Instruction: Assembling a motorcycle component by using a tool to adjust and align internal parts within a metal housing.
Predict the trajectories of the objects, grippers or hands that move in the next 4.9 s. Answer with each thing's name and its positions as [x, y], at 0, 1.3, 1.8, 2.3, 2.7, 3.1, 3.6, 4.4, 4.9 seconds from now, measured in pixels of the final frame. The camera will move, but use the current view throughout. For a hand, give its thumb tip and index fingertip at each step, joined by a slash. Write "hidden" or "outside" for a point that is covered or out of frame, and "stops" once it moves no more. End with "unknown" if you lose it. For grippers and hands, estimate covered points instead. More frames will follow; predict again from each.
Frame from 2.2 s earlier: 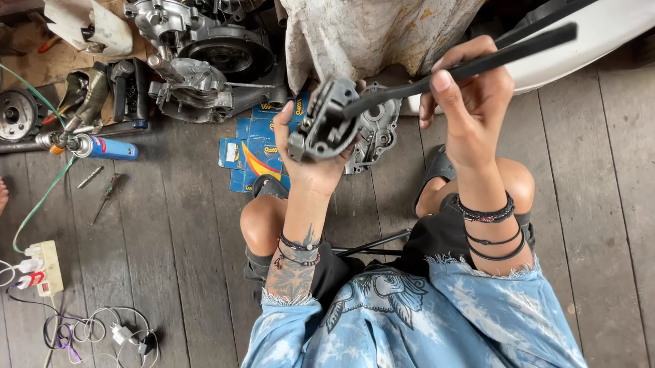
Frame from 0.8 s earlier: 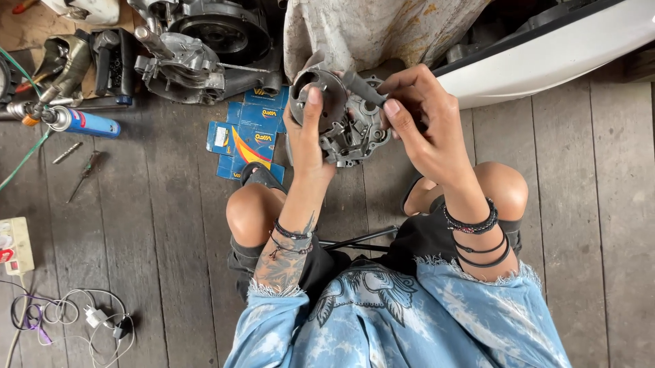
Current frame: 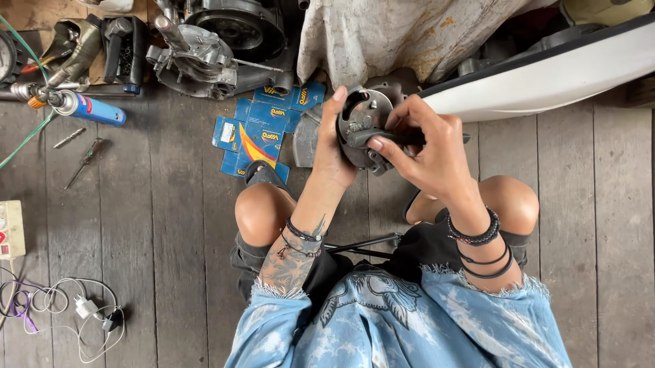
long dark gray stick tool: [403, 138] [405, 148] [418, 138] [427, 130] [418, 139] [412, 140] [407, 152] [408, 144] [418, 137]
left hand: [341, 90]/[373, 91] [347, 96]/[363, 107] [343, 96]/[361, 106] [346, 96]/[364, 104] [342, 93]/[363, 104] [345, 93]/[366, 105] [345, 94]/[362, 105] [347, 94]/[352, 101] [349, 95]/[344, 103]
right hand: [370, 138]/[390, 129] [361, 159]/[389, 145] [374, 145]/[400, 132] [388, 126]/[403, 109] [384, 128]/[392, 123] [381, 133]/[382, 123] [375, 150]/[379, 143] [378, 141]/[383, 134] [388, 130]/[396, 125]

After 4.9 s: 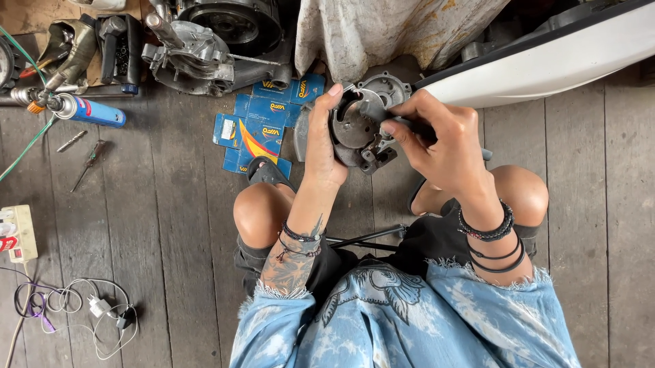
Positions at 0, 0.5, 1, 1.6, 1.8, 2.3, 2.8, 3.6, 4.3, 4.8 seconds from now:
long dark gray stick tool: [420, 130] [413, 141] [415, 136] [418, 129] [416, 133] [422, 129] [414, 135] stops
right hand: [388, 124]/[396, 118] [375, 139]/[385, 133] [381, 134]/[389, 126] [384, 127]/[393, 122] [382, 130]/[391, 124] [387, 122]/[396, 116] [381, 133]/[390, 125] stops

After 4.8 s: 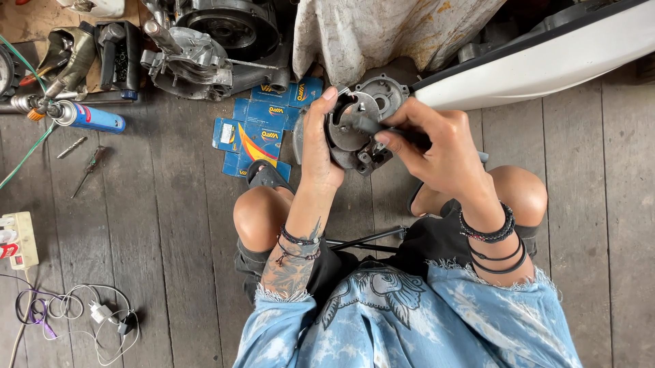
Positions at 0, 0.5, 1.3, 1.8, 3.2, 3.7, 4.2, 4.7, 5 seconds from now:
long dark gray stick tool: [414, 137] [417, 134] [408, 146] [406, 149] [412, 146] [413, 145] [409, 150] [407, 152] [417, 142]
right hand: [381, 133]/[389, 128] [383, 130]/[391, 126] [372, 143]/[380, 137] [371, 147]/[379, 139] [376, 145]/[385, 135] [377, 144]/[384, 134] [373, 151]/[381, 141] [372, 154]/[379, 146] [385, 138]/[392, 133]

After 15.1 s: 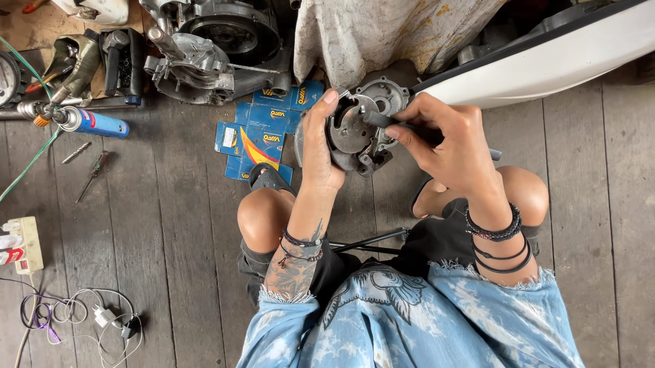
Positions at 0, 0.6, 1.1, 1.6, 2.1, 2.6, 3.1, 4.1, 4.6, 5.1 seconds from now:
long dark gray stick tool: [426, 134] [417, 144] [422, 139] [430, 132] [429, 134] [423, 141] [422, 138] [429, 138] [428, 141] [420, 143]
right hand: [392, 128]/[399, 122] [383, 144]/[390, 136] [386, 136]/[394, 128] [395, 125]/[404, 119] [394, 127]/[404, 121] [386, 138]/[394, 130] [385, 135]/[395, 128] [391, 133]/[401, 126] [390, 137]/[399, 130] [385, 141]/[392, 133]

